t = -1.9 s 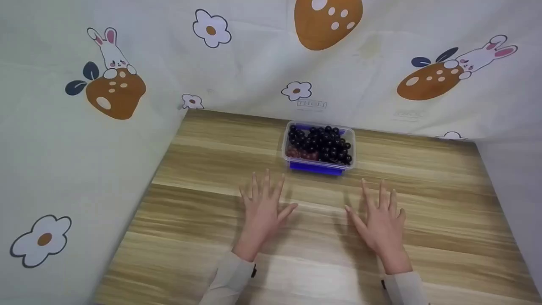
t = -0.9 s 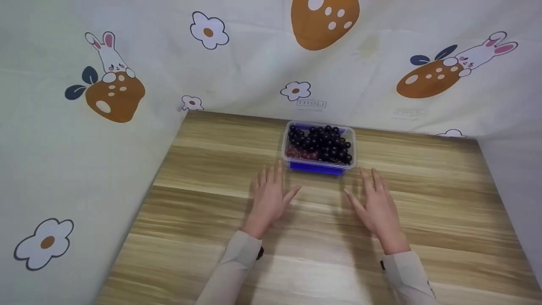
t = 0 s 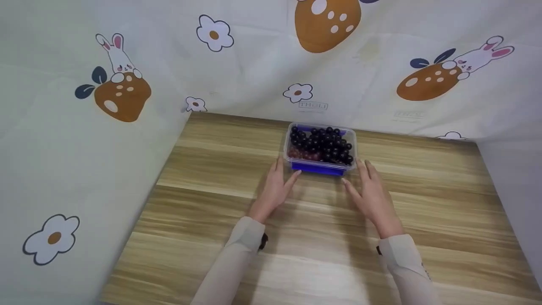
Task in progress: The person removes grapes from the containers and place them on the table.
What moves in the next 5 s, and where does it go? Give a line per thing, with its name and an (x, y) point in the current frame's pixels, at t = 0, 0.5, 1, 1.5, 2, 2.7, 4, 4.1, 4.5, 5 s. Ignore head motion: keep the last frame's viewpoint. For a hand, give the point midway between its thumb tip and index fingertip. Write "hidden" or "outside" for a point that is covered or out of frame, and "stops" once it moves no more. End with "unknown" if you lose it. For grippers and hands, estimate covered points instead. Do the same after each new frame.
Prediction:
left hand: (286, 165) (284, 163) (287, 160) (288, 159) (291, 154) (292, 150) stops
right hand: (348, 171) (345, 164) (342, 159) (340, 154) (336, 148) (332, 144) (326, 140) (326, 140) (327, 142) (332, 141)

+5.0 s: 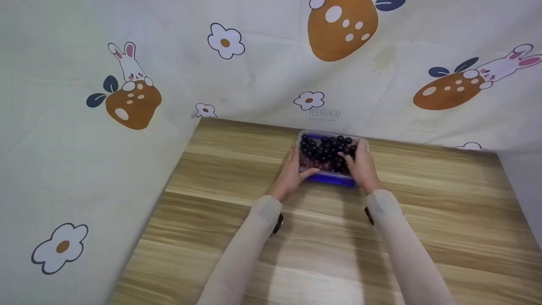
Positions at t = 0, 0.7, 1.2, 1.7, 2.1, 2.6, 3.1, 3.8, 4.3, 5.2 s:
right hand: (343, 150) (342, 152) (343, 150) (343, 145) (343, 144) (341, 145) (338, 152) (345, 159) (342, 161) (332, 150)

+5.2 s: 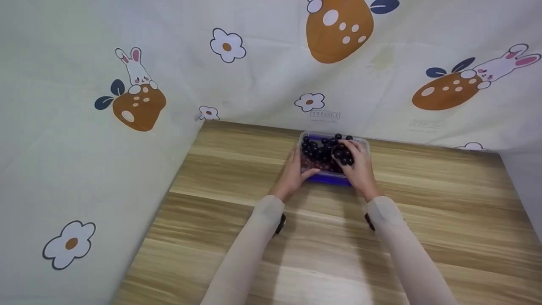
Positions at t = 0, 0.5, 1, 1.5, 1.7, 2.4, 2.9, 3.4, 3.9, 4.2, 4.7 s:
bunch of black grapes: (335, 152) (334, 150) (334, 146) (333, 143) (334, 140) (338, 134) (341, 130) (344, 129) (348, 129) (354, 129) (363, 127)
right hand: (333, 151) (333, 144) (334, 140) (331, 135) (333, 134) (337, 127) (340, 121) (344, 119) (349, 117) (354, 115) (365, 112)

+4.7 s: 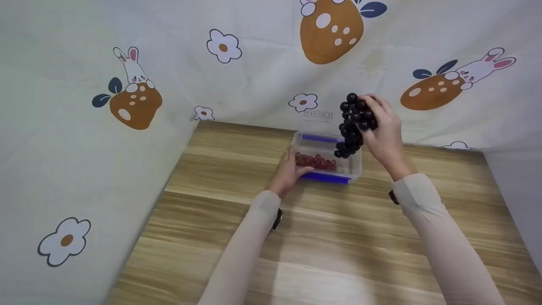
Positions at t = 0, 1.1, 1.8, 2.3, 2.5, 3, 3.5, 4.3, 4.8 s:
bunch of black grapes: (355, 125) (376, 121) (387, 123) (394, 126) (394, 130) (393, 137) (391, 143) (404, 158) (410, 165)
right hand: (356, 110) (378, 105) (388, 105) (396, 108) (397, 111) (394, 117) (393, 124) (407, 139) (416, 148)

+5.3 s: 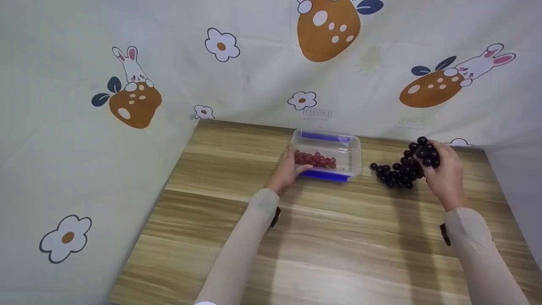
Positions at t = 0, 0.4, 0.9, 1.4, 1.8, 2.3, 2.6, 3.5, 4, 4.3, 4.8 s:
bunch of black grapes: (412, 166) (413, 171) (419, 174) (424, 181) (423, 187) stops
right hand: (418, 151) (423, 158) (431, 164) (439, 177) (441, 185) (435, 194) (434, 195) (425, 185) (409, 174) (398, 167) (371, 160)

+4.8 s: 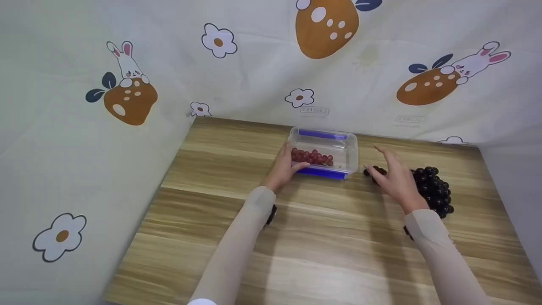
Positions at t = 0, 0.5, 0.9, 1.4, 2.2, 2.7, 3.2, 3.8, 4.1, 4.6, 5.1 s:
right hand: (368, 157) (349, 157) (342, 156) (333, 156) (319, 155) (314, 156) stops

